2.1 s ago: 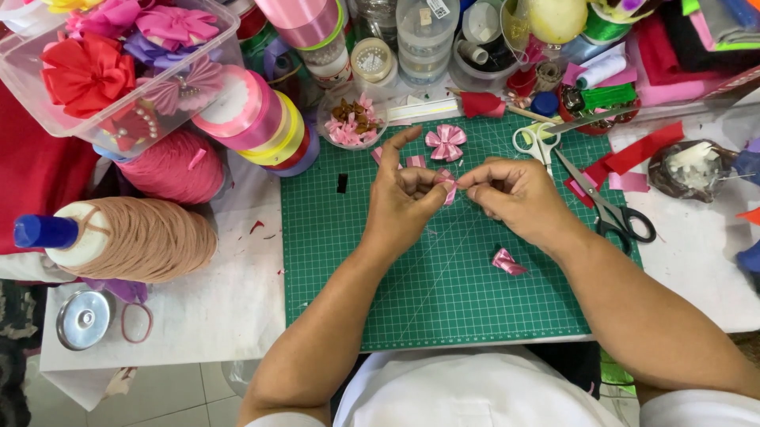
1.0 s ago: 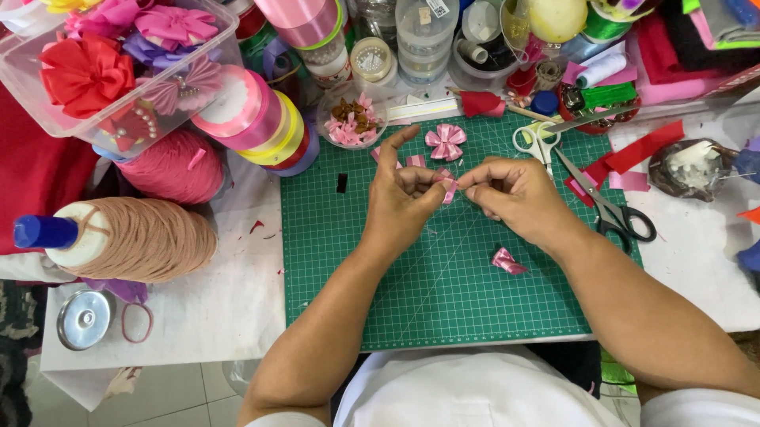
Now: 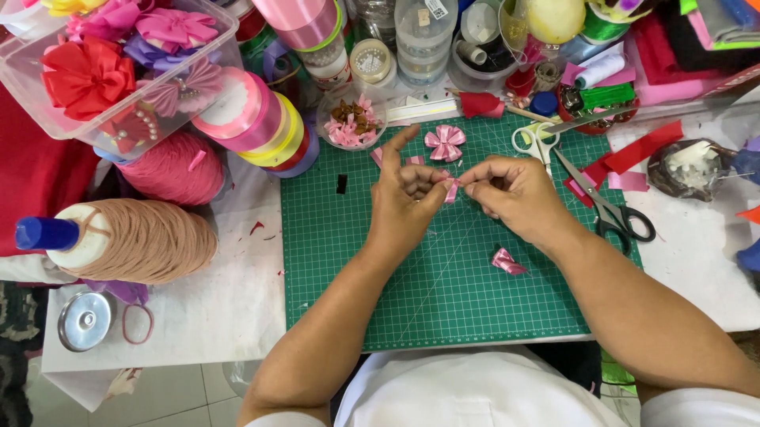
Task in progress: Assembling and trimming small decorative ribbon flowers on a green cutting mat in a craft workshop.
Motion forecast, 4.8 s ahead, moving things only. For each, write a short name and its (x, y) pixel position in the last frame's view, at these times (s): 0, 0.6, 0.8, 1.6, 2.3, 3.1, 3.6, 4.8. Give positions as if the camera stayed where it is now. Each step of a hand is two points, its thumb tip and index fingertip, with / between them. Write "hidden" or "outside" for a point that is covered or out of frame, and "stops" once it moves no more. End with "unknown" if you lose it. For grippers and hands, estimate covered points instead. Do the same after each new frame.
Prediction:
left hand: (445, 185)/(414, 127) (445, 186)/(418, 132) (447, 187)/(422, 134) (452, 192)/(432, 142) (454, 193)/(425, 133) (452, 188)/(419, 131) (445, 185)/(414, 132) (448, 190)/(410, 128)

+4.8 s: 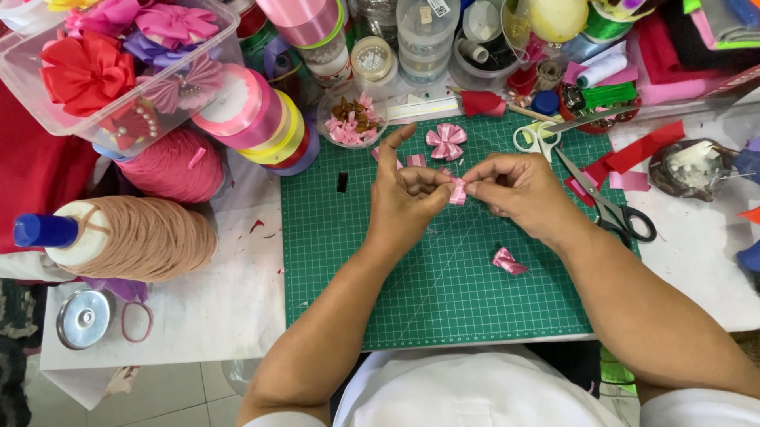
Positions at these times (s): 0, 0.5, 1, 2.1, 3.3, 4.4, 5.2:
folded pink ribbon petal: (508, 262) (508, 262) (508, 262) (508, 262) (508, 262) (508, 262) (468, 201)
sewing needle with thread: (464, 183) (464, 181) (464, 179) (469, 187) (461, 183) (459, 183) (513, 157)
left hand: (449, 189)/(412, 126) (451, 188)/(418, 129) (452, 185)/(414, 131) (456, 192)/(432, 137) (458, 187)/(424, 137) (461, 198)/(436, 138) (454, 196)/(435, 132)
right hand: (469, 194)/(465, 184) (468, 192)/(459, 179) (467, 188)/(459, 177) (477, 200)/(471, 190) (460, 189)/(459, 176) (462, 179)/(461, 185) outside

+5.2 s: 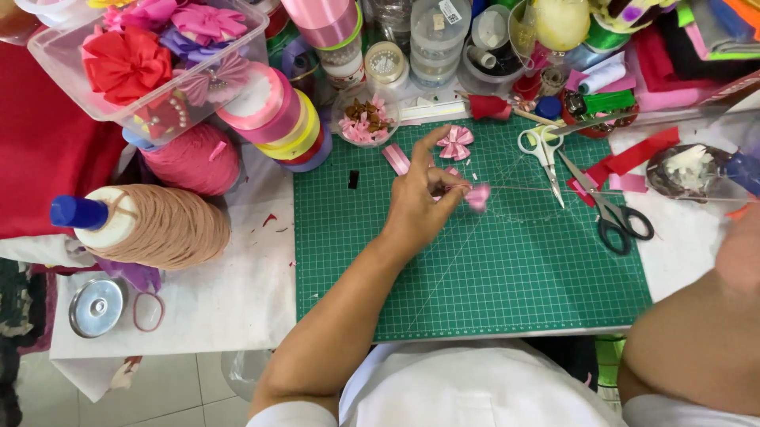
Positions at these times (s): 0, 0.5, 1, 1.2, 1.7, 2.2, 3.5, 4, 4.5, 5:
sewing needle with thread: (523, 153) (568, 131) (467, 173) (468, 173) (468, 173) (467, 173) (466, 170) (463, 173) (522, 179) (508, 171)
left hand: (464, 191)/(448, 130) (464, 176)/(457, 159) (468, 177)/(460, 165) (468, 175)/(462, 165) (462, 178)/(451, 150) (460, 179)/(448, 151) (459, 178)/(445, 147) (462, 183)/(445, 141) (469, 187)/(448, 141) (460, 185)/(443, 139)
right hand: outside/(754, 156) (582, 144)/(595, 135) (473, 182)/(466, 173) (476, 181)/(467, 173) (476, 180)/(466, 173) (477, 182)/(465, 173) (470, 180)/(467, 170) (465, 177)/(463, 170) (578, 133)/(574, 138) outside

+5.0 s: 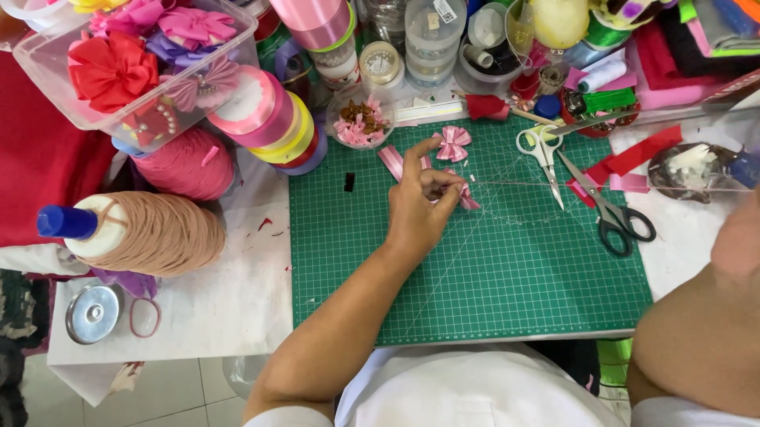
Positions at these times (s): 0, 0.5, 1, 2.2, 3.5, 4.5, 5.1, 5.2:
folded pink ribbon petal: (463, 190) (516, 213) (516, 213) hidden hidden hidden hidden hidden
folded pink ribbon petal: (469, 202) (495, 216) stops
sewing needle with thread: (505, 173) (495, 165) (486, 159) (461, 179) (466, 176) (467, 177) (462, 174) (462, 173)
left hand: (456, 187)/(438, 140) (423, 169)/(423, 159) (447, 199)/(440, 187) (449, 181)/(434, 138) (464, 184)/(438, 135) (459, 182)/(439, 135) (449, 173)/(416, 127) (448, 174)/(414, 126)
right hand: outside outside/(754, 127) (495, 161)/(488, 156) (460, 182)/(457, 179) (469, 180)/(467, 174) (471, 186)/(465, 182) (479, 175)/(466, 172) (478, 183)/(467, 171)

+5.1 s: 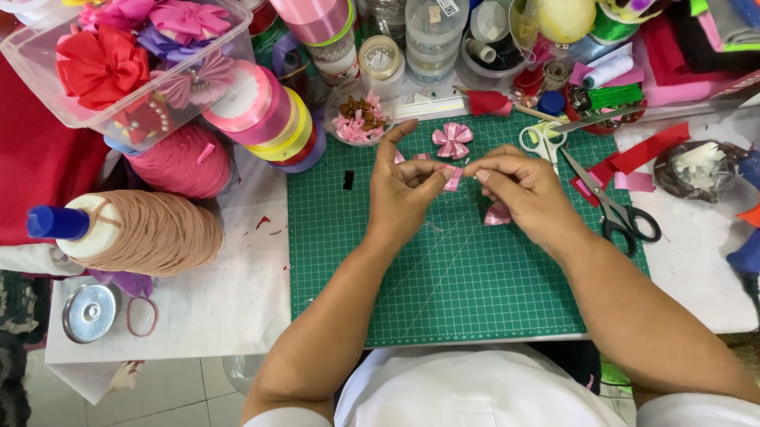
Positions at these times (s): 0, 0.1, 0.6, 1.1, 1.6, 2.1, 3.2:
right hand: (480, 173)/(467, 171) (479, 181)/(468, 170) (475, 195)/(466, 178) (477, 195)/(468, 180) (477, 194)/(468, 180) (479, 192)/(468, 181) (473, 192)/(465, 187)

